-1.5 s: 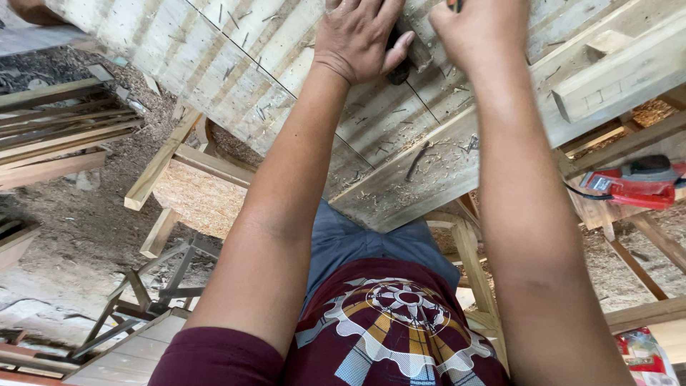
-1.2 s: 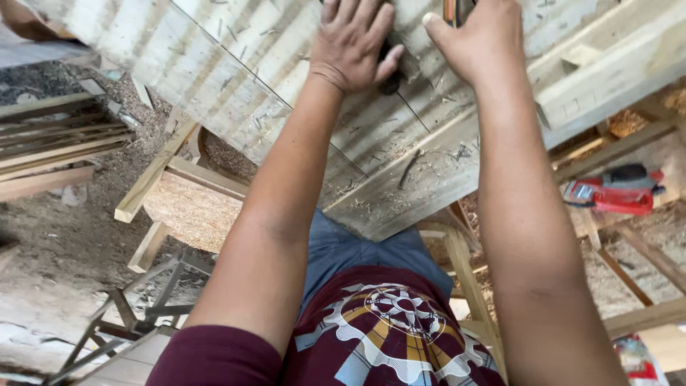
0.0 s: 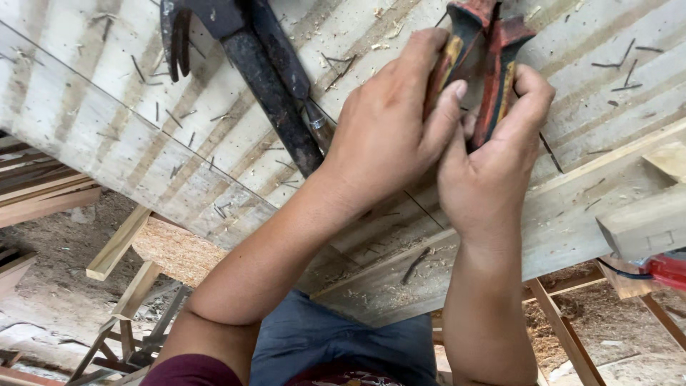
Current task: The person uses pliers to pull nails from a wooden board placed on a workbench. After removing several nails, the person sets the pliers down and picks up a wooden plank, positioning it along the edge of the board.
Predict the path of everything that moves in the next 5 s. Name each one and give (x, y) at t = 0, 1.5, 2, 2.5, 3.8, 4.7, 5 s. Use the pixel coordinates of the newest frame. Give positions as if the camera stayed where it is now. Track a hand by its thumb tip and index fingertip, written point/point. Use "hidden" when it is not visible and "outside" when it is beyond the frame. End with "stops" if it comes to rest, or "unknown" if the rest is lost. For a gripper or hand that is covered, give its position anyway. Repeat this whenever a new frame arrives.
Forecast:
pliers with red, yellow and black handles: (485, 45) (497, 82) (500, 72) (511, 69) (570, 67) (501, 58) (506, 55)
left hand: (460, 87)/(436, 25) (463, 139)/(453, 71) (470, 126)/(464, 58) (477, 136)/(462, 81) (535, 149)/(550, 82) (462, 113)/(456, 60) (465, 101)/(460, 51)
right hand: (456, 97)/(508, 73) (483, 163)/(517, 111) (494, 157)/(523, 105) (518, 145)/(547, 93) (533, 171)/(613, 90) (432, 147)/(532, 80) (438, 148)/(545, 67)

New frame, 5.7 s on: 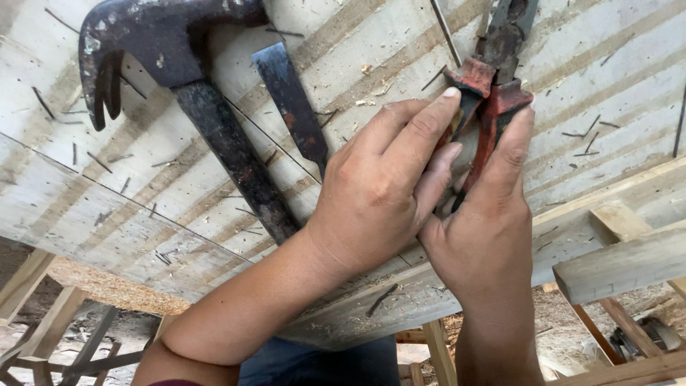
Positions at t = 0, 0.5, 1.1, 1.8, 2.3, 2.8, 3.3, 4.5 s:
pliers with red, yellow and black handles: (488, 94) (488, 97) (489, 40) (434, 177) (461, 200) (465, 215) (393, 215) (386, 66)
left hand: (454, 150)/(452, 97) (475, 144)/(436, 95) (455, 189)/(542, 110) (413, 174)/(522, 133) (418, 206)/(560, 149) (390, 235)/(404, 161) (358, 182)/(347, 165) (355, 92)/(344, 39)
right hand: (419, 173)/(530, 113) (452, 159)/(517, 116) (400, 170)/(498, 112) (391, 179)/(433, 166) (419, 204)/(467, 147) (420, 312)/(473, 228) (390, 322)/(410, 225) (320, 163)/(443, 84)

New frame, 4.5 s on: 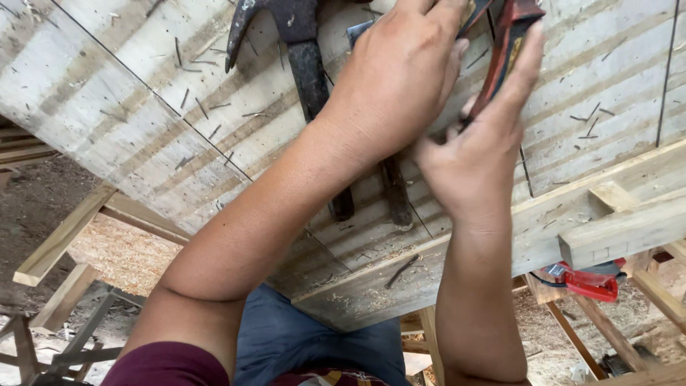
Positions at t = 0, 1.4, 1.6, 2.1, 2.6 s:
pliers with red, yellow and black handles: (497, 19) (485, 17) (487, 18) (499, 11) (496, 3)
left hand: (461, 43)/outside (444, 42)/(451, 0) (451, 46)/(454, 3) (460, 32)/outside (452, 22)/outside
right hand: (412, 109)/(547, 30) (395, 94)/(505, 48) (397, 92)/(502, 52) (407, 83)/(522, 32) (420, 85)/(539, 9)

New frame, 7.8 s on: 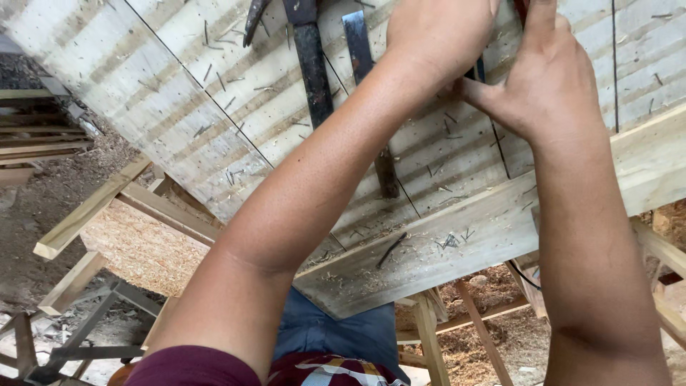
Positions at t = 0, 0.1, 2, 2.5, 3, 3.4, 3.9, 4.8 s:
pliers with red, yellow and black handles: (517, 9) (516, 7) (553, 18) (520, 39) (505, 42) (490, 41) (504, 36) (511, 28)
right hand: (457, 89)/outside (456, 89)/outside (513, 54)/(548, 21) (457, 78)/(541, 11) (449, 84)/(517, 11) (457, 89)/(515, 24) (448, 99)/(541, 12) (458, 81)/(560, 8)

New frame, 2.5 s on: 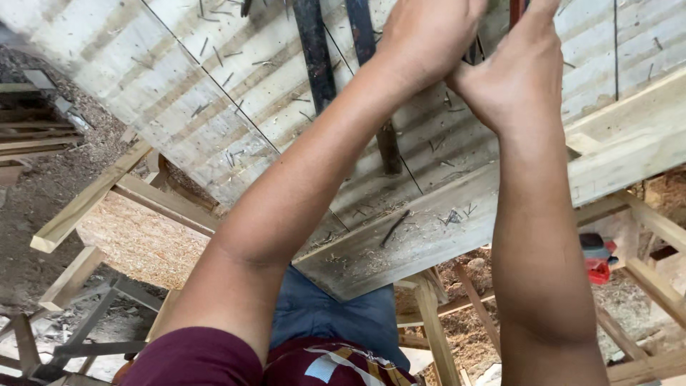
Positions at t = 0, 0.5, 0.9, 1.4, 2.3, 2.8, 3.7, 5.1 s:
pliers with red, yellow and black handles: (512, 11) (497, 15) (482, 15) (496, 9) (502, 0) (504, 6) (507, 13) (511, 11)
left hand: outside/(468, 4) outside/(462, 13) outside/(465, 41) outside/(471, 44) outside/(481, 32) outside/(479, 46) outside/(491, 45) outside/(496, 26)
right hand: (450, 53)/outside (441, 61)/outside (451, 66)/outside (442, 76)/outside (451, 57)/outside (466, 53)/outside (466, 55)/outside (460, 57)/(532, 19)

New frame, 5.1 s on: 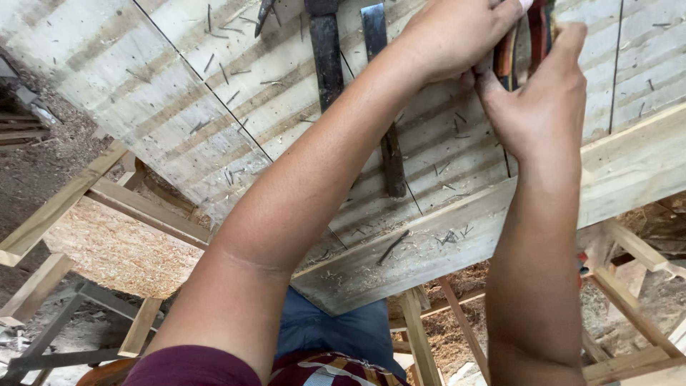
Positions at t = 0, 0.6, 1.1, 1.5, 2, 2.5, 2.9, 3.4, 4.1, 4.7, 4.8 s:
pliers with red, yellow and black handles: (525, 19) (526, 15) (520, 15) (516, 23) (519, 30) (539, 36) (517, 41) (520, 35) (501, 17) (511, 19) (510, 18)
left hand: outside/(506, 33) (503, 16)/(484, 44) (505, 9)/(485, 53) (510, 11)/(497, 38) (518, 9)/(501, 34) (529, 9)/(512, 31) (531, 6)/(512, 41) (527, 26)/(507, 48) (482, 23)/(471, 31) (498, 6)/(477, 25) (501, 1)/(478, 18)
right hand: (472, 66)/(548, 29) (461, 86)/(557, 35) (479, 86)/(558, 25) (482, 82)/(535, 47) (496, 77)/(522, 50) (518, 79)/(513, 46) (501, 80)/(509, 53) (497, 74)/(494, 59) (459, 63)/outside (464, 63)/outside (456, 72)/outside

